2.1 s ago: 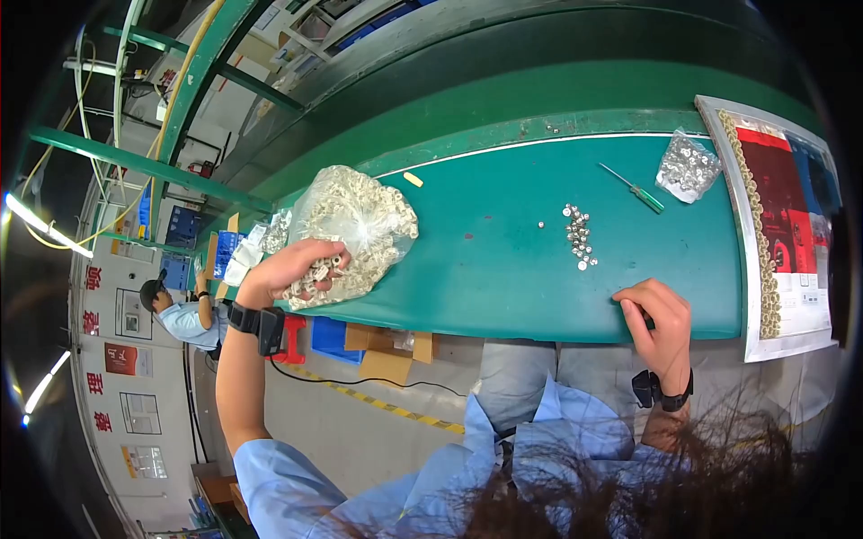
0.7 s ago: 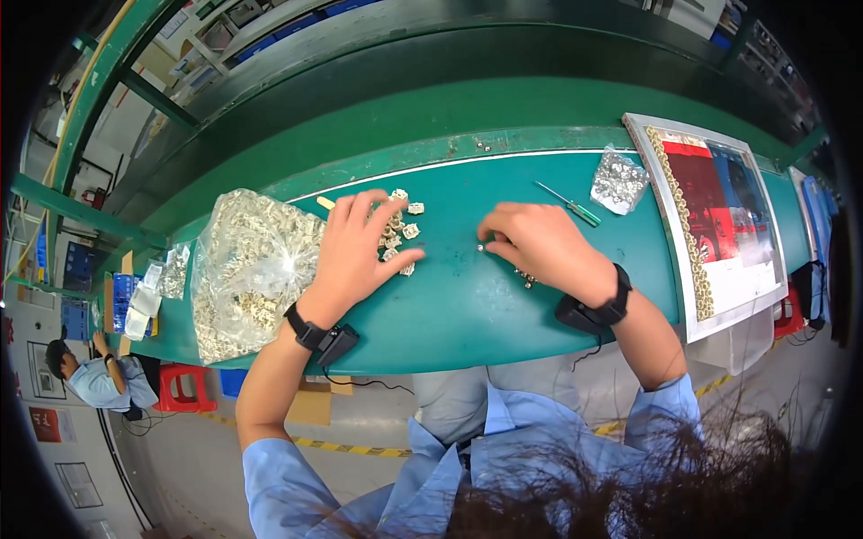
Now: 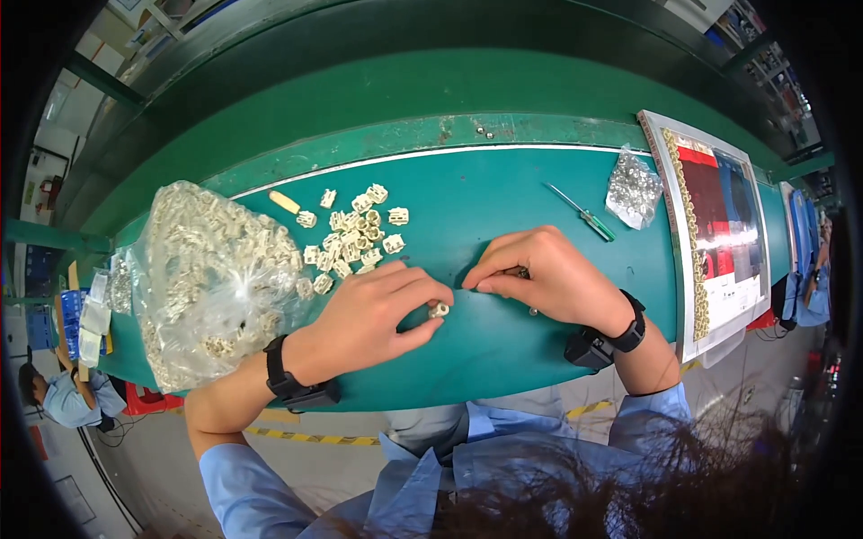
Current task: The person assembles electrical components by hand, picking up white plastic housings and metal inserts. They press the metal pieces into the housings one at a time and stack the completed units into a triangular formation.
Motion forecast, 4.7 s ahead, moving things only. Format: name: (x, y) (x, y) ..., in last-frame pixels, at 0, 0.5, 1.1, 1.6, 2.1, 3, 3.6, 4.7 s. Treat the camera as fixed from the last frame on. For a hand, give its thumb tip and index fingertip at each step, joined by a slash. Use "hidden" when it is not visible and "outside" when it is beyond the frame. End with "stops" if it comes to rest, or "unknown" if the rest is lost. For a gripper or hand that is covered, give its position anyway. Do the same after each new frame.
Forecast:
white plastic housing: (440, 310) (427, 322) (431, 320) (436, 327) (437, 324) (440, 326) (442, 328) (449, 367)
small metal insert: hidden hidden (458, 298) (460, 303) (459, 305) (433, 326) hidden hidden
left hand: (431, 321)/(440, 308) (382, 292)/(393, 278) (375, 298)/(384, 288) (392, 304)/(400, 292) (387, 306)/(392, 290) unknown
right hand: (483, 286)/(465, 277) (423, 273)/(404, 254) (417, 282)/(402, 271) (427, 286)/(420, 277) (422, 287)/(415, 278) (389, 299)/(380, 290) (405, 287)/(398, 277) (447, 265)/(441, 257)

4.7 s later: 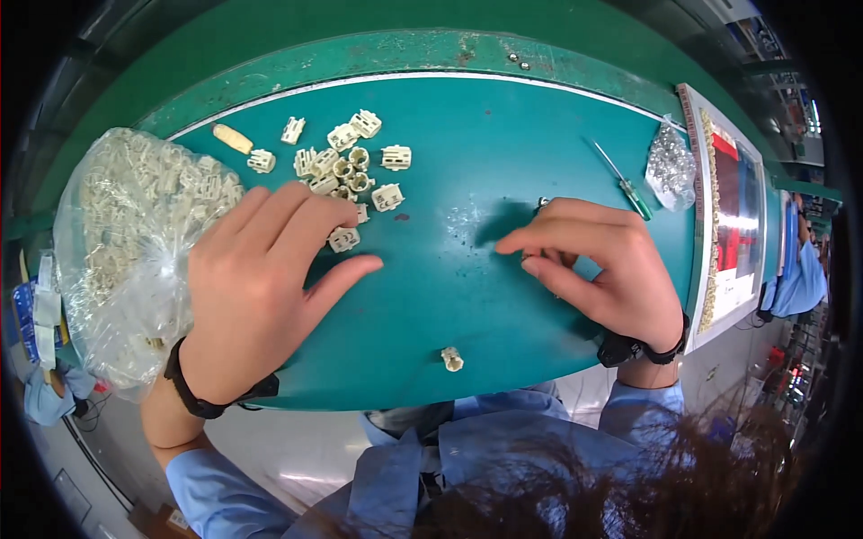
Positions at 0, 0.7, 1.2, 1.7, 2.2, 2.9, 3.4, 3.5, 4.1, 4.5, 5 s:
white plastic housing: (344, 239) (327, 250) (338, 256) hidden hidden (394, 317) (390, 320) (391, 320) (402, 318) stops
small metal insert: hidden (443, 279) (443, 279) (439, 283) (437, 285) (395, 319) (385, 323) (386, 322) hidden hidden hidden
left hand: (358, 271)/(345, 220) (315, 272)/(308, 245) (317, 273)/(315, 254) (338, 291)/(351, 276) (354, 319)/(381, 310) (362, 327)/(364, 308) (352, 331)/(350, 313) (352, 330)/(351, 312) (359, 326)/(366, 307) (358, 342)/(365, 303) (309, 272)/(305, 229)
right hand: (525, 272)/(519, 258) (449, 288)/(438, 267) (442, 293)/(438, 277) (430, 292)/(421, 275) (431, 293)/(421, 278) (387, 328)/(376, 314) (371, 330)/(359, 317) (372, 330)/(360, 317) (440, 273)/(427, 259) (434, 280)/(425, 271) (456, 272)/(454, 255)

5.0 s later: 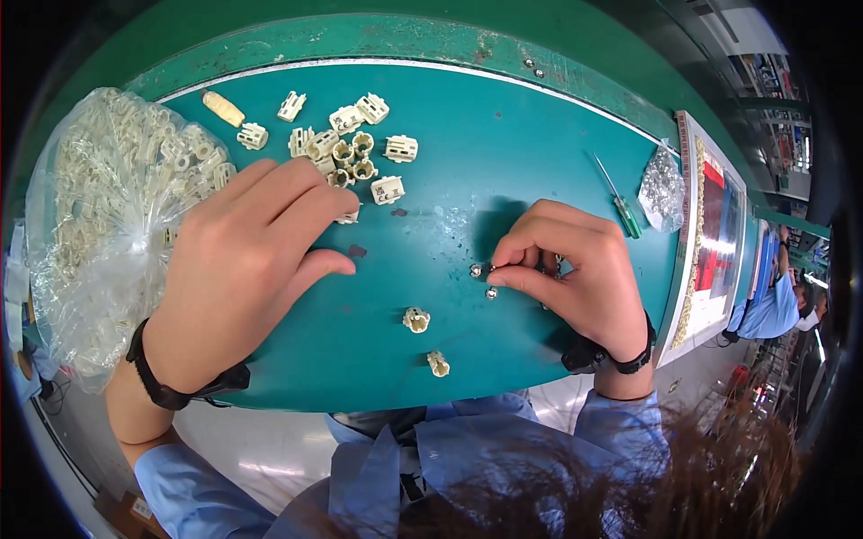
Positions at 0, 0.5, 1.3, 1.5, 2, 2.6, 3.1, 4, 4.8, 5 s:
white plastic housing: (417, 319) (417, 319) (417, 319) (417, 319) (417, 319) (417, 319) (417, 319) (417, 319) (439, 353) (440, 359)
white plastic housing: (347, 214) (360, 215) (410, 289) (412, 291) (412, 291) (409, 299) (420, 324) (424, 321) (431, 342) (429, 346)
small metal insert: hidden hidden (433, 288) (428, 289) (426, 292) (416, 307) (372, 325) hidden hidden hidden
small metal insert: (476, 271) (476, 271) (476, 271) (476, 271) (476, 271) (476, 271) (476, 271) (476, 271) (452, 282) (455, 287)
left hand: (333, 266)/(339, 216) (328, 247)/(340, 210) (346, 310)/(360, 289) (343, 311)/(357, 290) (340, 310)/(353, 290) (355, 315)/(369, 298) (358, 333)/(364, 316) (356, 327)/(365, 310) (425, 330)/(475, 316) (416, 315)/(473, 294)
right hand: (492, 280)/(496, 263) (474, 296)/(469, 285) (447, 293)/(434, 281) (445, 293)/(423, 279) (441, 300)/(429, 286) (428, 315)/(417, 301) (387, 333)/(376, 320) (392, 327)/(380, 309) (506, 281)/(506, 262) (513, 293)/(513, 277)

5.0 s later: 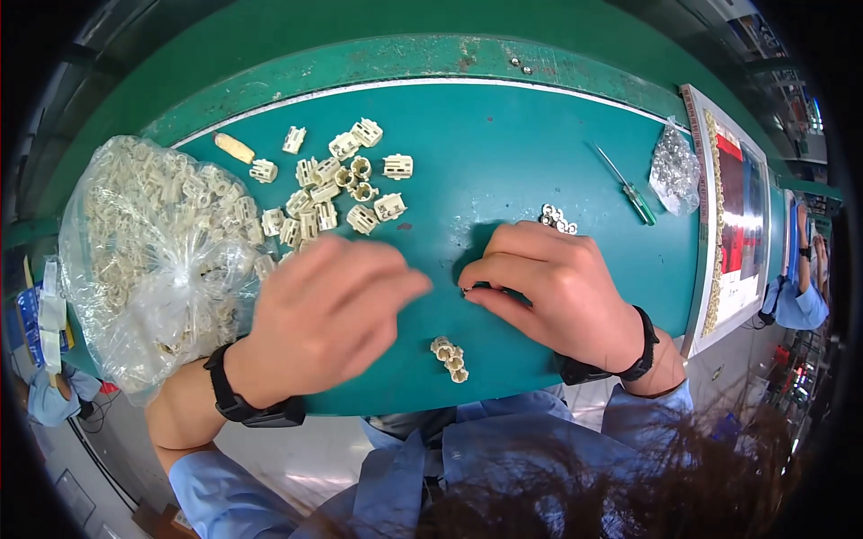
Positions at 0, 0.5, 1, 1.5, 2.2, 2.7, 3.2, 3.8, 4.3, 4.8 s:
white plastic housing: (361, 218) (370, 240) (421, 306) (425, 314) stops
small metal insert: (464, 291) (469, 290) (459, 301) (419, 320) hidden hidden hidden hidden hidden hidden
small metal insert: hidden hidden hidden hidden hidden hidden hidden (521, 283) (463, 305) (444, 313)
left hand: (388, 326)/(430, 306) (374, 259)/(384, 227) (399, 340)/(407, 307) (376, 336)/(376, 317) (373, 332)/(375, 315) (386, 328)/(386, 307) (390, 325)/(397, 305) (411, 304)/(457, 273) (394, 323)/(426, 304) (393, 329)/(409, 311)
right hand: (477, 300)/(471, 287) (491, 299)/(486, 285) (463, 319)/(452, 303) (403, 337)/(390, 324) unknown

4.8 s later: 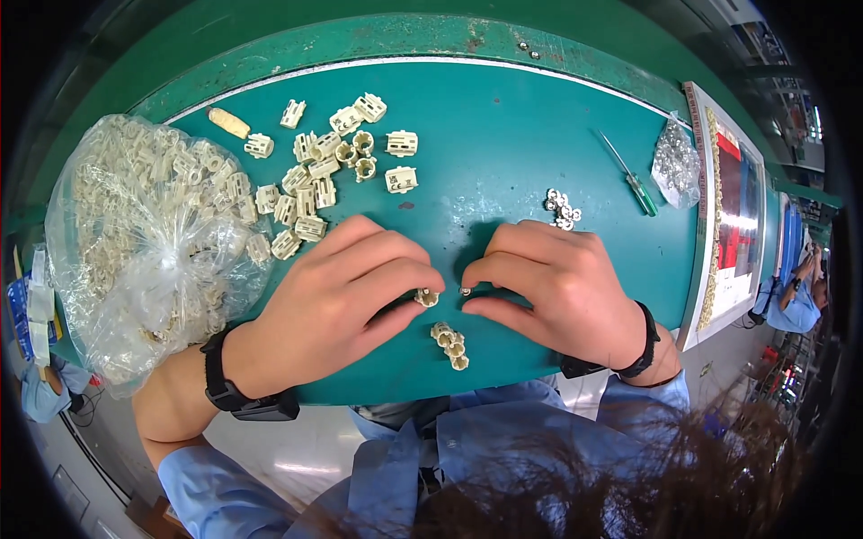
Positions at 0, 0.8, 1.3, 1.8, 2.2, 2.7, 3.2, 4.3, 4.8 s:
white plastic housing: (427, 296) (431, 303) (427, 303) (428, 305) (433, 305) (436, 336) stops
small metal insert: (465, 291) (464, 290) (415, 295) hidden hidden hidden hidden hidden hidden
small metal insert: hidden hidden hidden hidden hidden (518, 276) (571, 281) (436, 294) (419, 289)
left hand: (408, 308)/(430, 288) (414, 309)/(429, 287) (397, 306)/(409, 281) (396, 310)/(408, 284) (400, 306)/(417, 282) (381, 315)/(408, 292) (324, 258)/(305, 205) (413, 307)/(425, 284) (400, 301)/(409, 277)
right hand: (477, 306)/(473, 287) (479, 297)/(473, 283) (429, 302)/(424, 288) (430, 306)/(422, 292) (475, 280)/(471, 258) (526, 286)/(526, 267) (583, 289)/(588, 274) (453, 309)/(450, 292) (435, 299)/(429, 280)

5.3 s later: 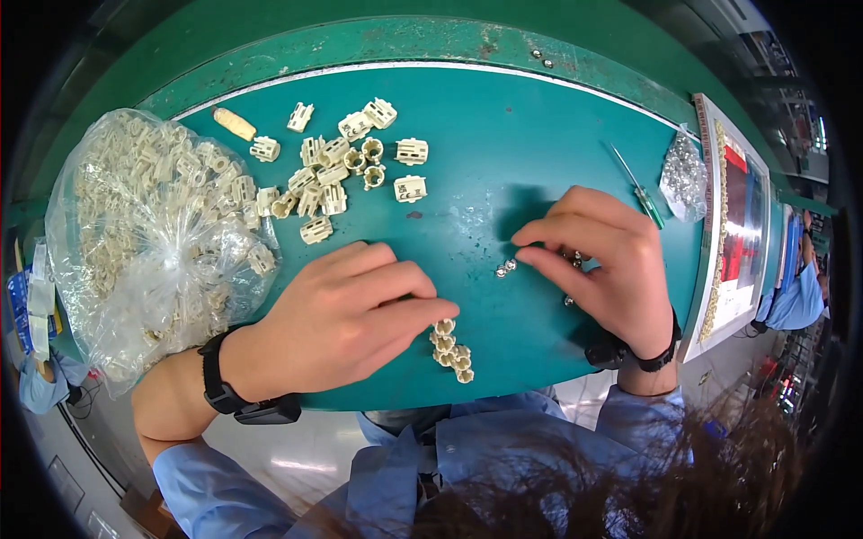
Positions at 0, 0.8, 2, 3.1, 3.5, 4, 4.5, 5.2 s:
white plastic housing: (444, 326) (456, 341) stops
white plastic housing: (316, 230) (361, 229) (456, 311) (448, 319) (452, 317) (458, 329) stops
white plastic housing: (410, 189) (410, 189) (410, 189) (410, 189) (410, 189) (410, 189) (441, 204) (461, 301)
small metal insert: hidden (568, 285) (538, 288) (454, 323) hidden hidden hidden hidden
small metal insert: hidden hidden hidden hidden hidden (558, 264) (637, 303) (564, 286)
left hand: (404, 325)/(443, 314) (376, 252)/(392, 218) (455, 334)/(480, 307) (431, 331)/(439, 309) (440, 324)/(452, 301) (447, 317)/(497, 299) (538, 252)/(588, 223) (482, 317)/(517, 301)
right hand: (523, 265)/(522, 239) (577, 293)/(580, 278) (550, 300)/(548, 282) (471, 330)/(470, 317) (486, 317)/(481, 304) (567, 278)/(569, 260) (641, 310)/(651, 296) (571, 294)/(576, 276)

